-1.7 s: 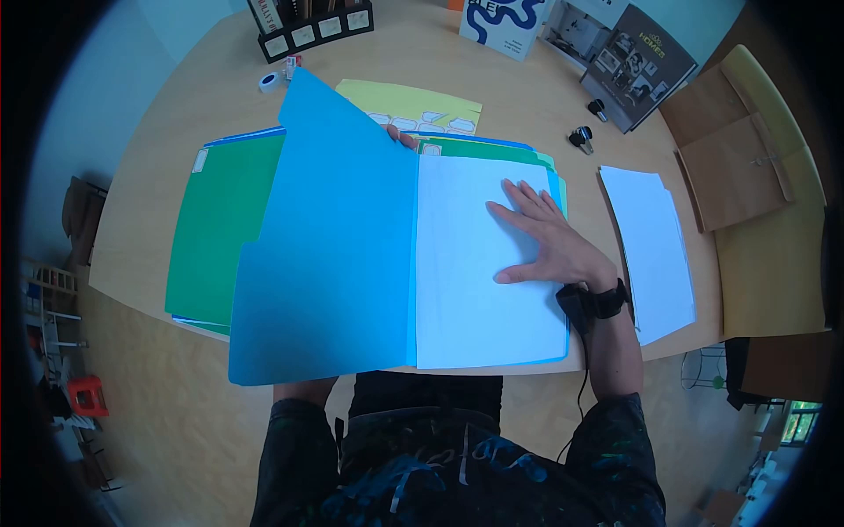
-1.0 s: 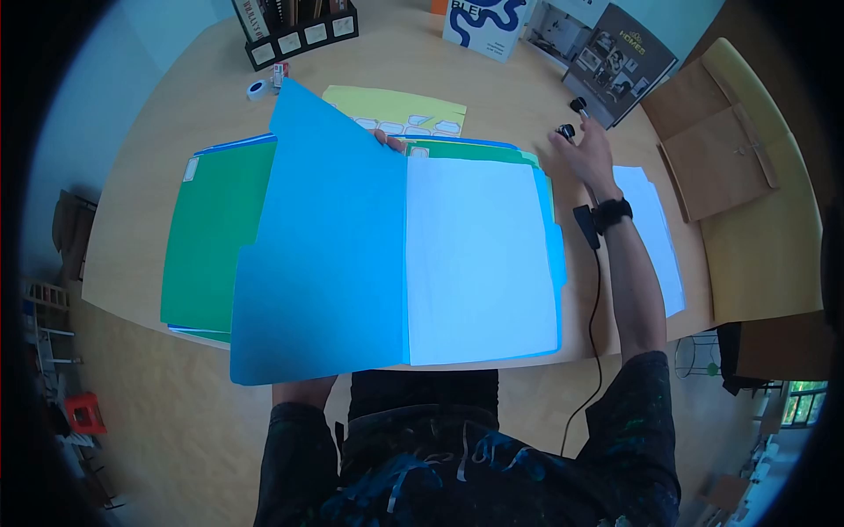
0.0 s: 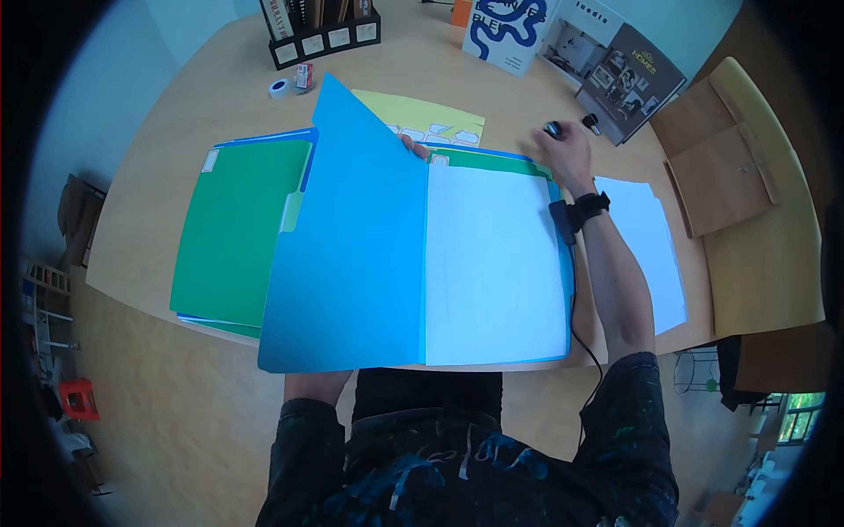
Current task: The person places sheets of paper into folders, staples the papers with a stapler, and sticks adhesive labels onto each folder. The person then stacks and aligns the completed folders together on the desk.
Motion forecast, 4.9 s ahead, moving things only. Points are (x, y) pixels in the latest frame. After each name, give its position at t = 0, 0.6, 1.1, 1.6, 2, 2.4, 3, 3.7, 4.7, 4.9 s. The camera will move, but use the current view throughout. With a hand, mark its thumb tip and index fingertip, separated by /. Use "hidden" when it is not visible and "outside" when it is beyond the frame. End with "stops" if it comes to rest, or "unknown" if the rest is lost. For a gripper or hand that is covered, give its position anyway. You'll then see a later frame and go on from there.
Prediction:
blue file folder: (377, 254) (377, 253) (379, 256) (378, 256) (389, 256) (502, 263) (480, 250) (487, 258) (481, 260) (490, 258)
small black stapler: (554, 130) (569, 149) stops
right hand: (533, 134)/(547, 128) (563, 149)/(583, 138) (525, 238)/(523, 203) (522, 239)/(521, 203) (521, 239)/(520, 204) (533, 236)/(530, 217) (572, 177)/(571, 174) (465, 152)/(463, 137) (552, 175)/(541, 172) (559, 173)/(544, 171)

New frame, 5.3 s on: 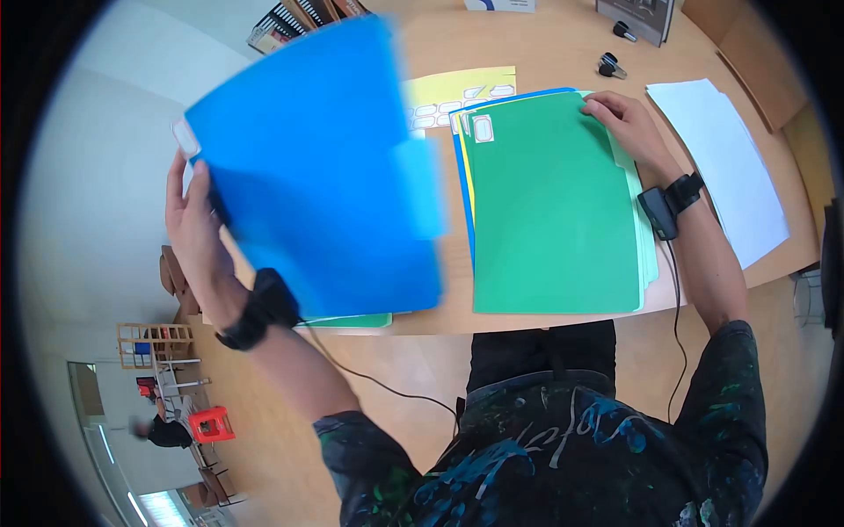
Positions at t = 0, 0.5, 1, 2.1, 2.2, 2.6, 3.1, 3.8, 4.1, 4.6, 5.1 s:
blue file folder: (323, 171) (325, 231) (290, 245) stops
green file folder: (554, 208) (554, 208) (554, 208) (563, 215) (563, 214) (545, 207) (560, 209) (475, 213) (477, 208) (444, 215) (442, 216)
white paper sheet: (723, 166) (723, 166) (723, 166) (723, 166) (723, 166) (723, 166) (723, 166) (734, 167) (579, 78) (550, 189) (553, 206)
left hand: (209, 160)/(202, 144) (274, 198)/(266, 192) (489, 113)/(479, 112) (503, 125)/(496, 116) (499, 122)/(496, 113) (488, 108)/(488, 104) (476, 99)/(485, 104) (465, 74)/(471, 74) (432, 254)/(438, 246) (437, 258)/(440, 250) (442, 259)/(443, 251)
right hand: (593, 101)/(586, 101) (590, 109)/(585, 104) (587, 114)/(583, 104) (584, 121)/(593, 105) (588, 111)/(597, 100) (603, 98)/(595, 100) (613, 95)/(617, 94) (679, 98)/(686, 100) (602, 129)/(592, 117) (565, 181)/(558, 132) (562, 223)/(540, 162)

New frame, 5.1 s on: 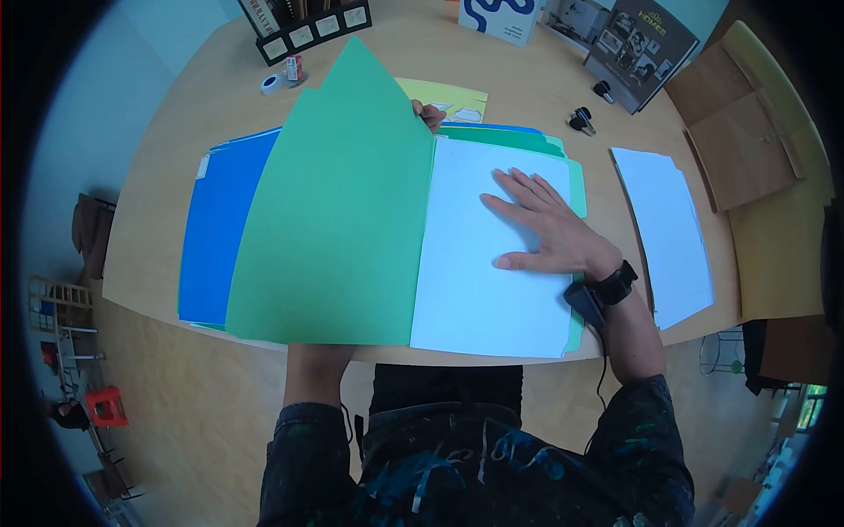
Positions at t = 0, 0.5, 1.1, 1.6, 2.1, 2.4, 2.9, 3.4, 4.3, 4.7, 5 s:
small black stapler: (582, 121) (582, 121) (582, 121) (581, 114) (472, 110) (574, 105) (574, 114) stops
green file folder: (373, 231) (373, 230) (374, 230) (367, 226) (368, 225) (364, 225) (365, 226) (470, 229) (500, 241) stops
left hand: (369, 280)/(371, 272) (371, 285)/(371, 276) (369, 284)/(367, 273) (356, 289)/(352, 277) (361, 290)/(348, 275) (368, 288)/(356, 273) (428, 204)/(415, 189) (468, 137)/(456, 125) (466, 142)/(462, 118) (466, 144)/(458, 128) (464, 142)/(455, 128)

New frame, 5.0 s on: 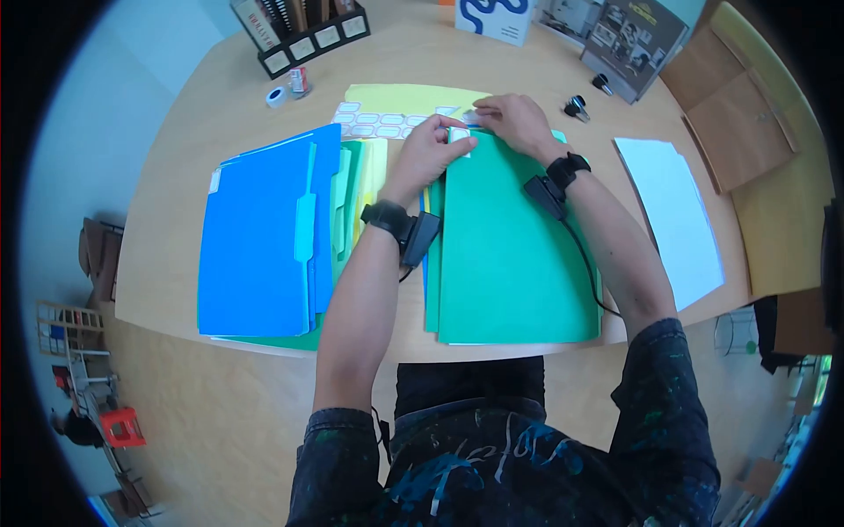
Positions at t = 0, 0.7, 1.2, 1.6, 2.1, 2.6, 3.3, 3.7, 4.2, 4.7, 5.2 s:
green file folder: (517, 240) (510, 247) (508, 242) (496, 235) (291, 181) (166, 214) (238, 249) (267, 236) (275, 233) stops
left hand: (476, 142)/(465, 130) (462, 126)/(463, 131) (464, 124)/(466, 127) (462, 131)/(455, 137) (215, 133)/(225, 136) (154, 155)/(169, 145) (198, 183)/(196, 201) (212, 181)/(206, 202) (281, 76)/(293, 74) (356, 73)/(360, 77) (387, 87)/(392, 89)
right hand: (482, 118)/(481, 104) (469, 135)/(477, 135) (534, 145)/(540, 145) (540, 143)/(539, 143) (549, 132)/(541, 138) (542, 136)/(538, 142) (541, 138)/(538, 144) (540, 139)/(537, 144) (537, 141)/(537, 140) (433, 279)/(425, 275) (434, 287)/(432, 290)

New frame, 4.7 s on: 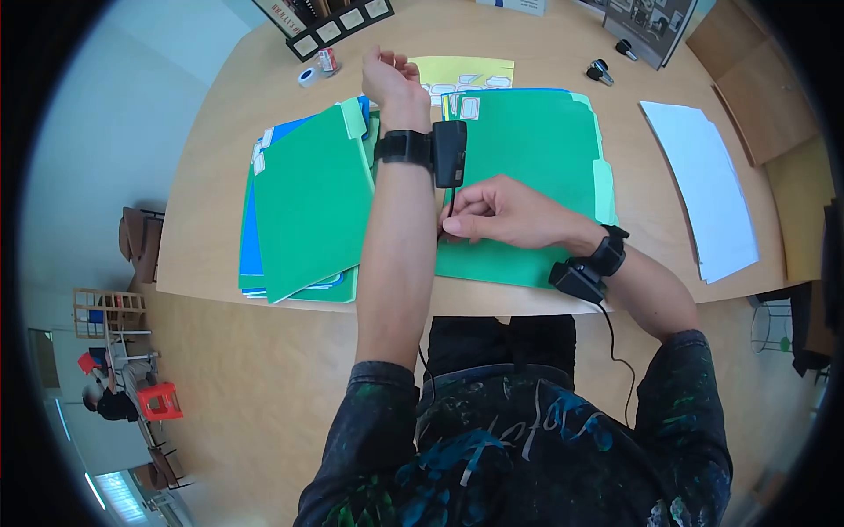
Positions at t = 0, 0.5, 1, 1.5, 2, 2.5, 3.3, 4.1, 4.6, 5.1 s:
green file folder: (525, 165) (525, 165) (525, 165) (525, 165) (530, 183) (531, 180) (531, 180) (552, 173) (514, 187) (502, 186)
left hand: (376, 48)/(380, 51) (407, 58)/(413, 60) (429, 67)/(435, 71) (464, 83)/(465, 78) (474, 89)/(473, 79) (472, 93)/(469, 87) (472, 90)/(465, 86) (480, 89)/(483, 85) (446, 80)/(461, 80) (446, 83)/(450, 83)
right hand: (451, 228)/(446, 227) (456, 240)/(455, 244) (518, 150)/(518, 148) (573, 115)/(590, 102) (590, 88)/(593, 89) (580, 100)/(583, 93) (589, 91)/(587, 89) (587, 103)/(583, 96) (643, 96)/(655, 95) (659, 112)/(662, 119)

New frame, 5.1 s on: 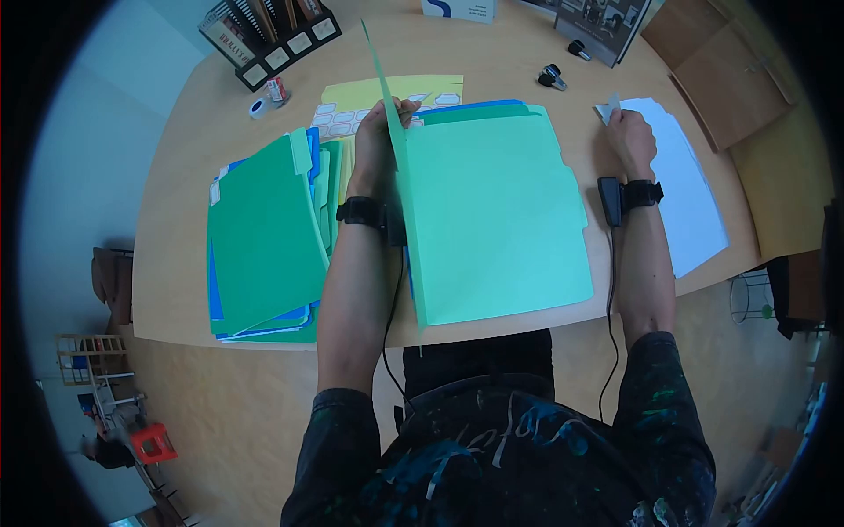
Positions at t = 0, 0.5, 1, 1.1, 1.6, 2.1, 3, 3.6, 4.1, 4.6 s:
small black stapler: (551, 78) (551, 78) (551, 78) (551, 78) (551, 78) (551, 78) (551, 72) (455, 90) (557, 81) (555, 85)
green file folder: (455, 217) (416, 245) (396, 213) (395, 213) (398, 216) (399, 215) (391, 213) (390, 214) (379, 213) (391, 215)
white paper sheet: (675, 184) (485, 124) (495, 198) (496, 198) (498, 213) stops
left hand: (394, 107)/(399, 107) (384, 115)/(396, 109) (379, 109)/(392, 106) (379, 109)/(392, 104) (377, 111)/(389, 107) (383, 110)/(392, 103) (380, 108)/(384, 111) (385, 104)/(387, 108) (357, 265)/(362, 255) (420, 103)/(419, 97)
right hand: (616, 111)/(620, 117) (543, 167)/(544, 162) (508, 189)/(492, 143) (510, 210)/(490, 151) (518, 233)/(487, 166) (501, 235)/(479, 169) (536, 80)/(554, 67) (447, 102)/(459, 88) (538, 88)/(557, 77) (535, 136)/(547, 126)

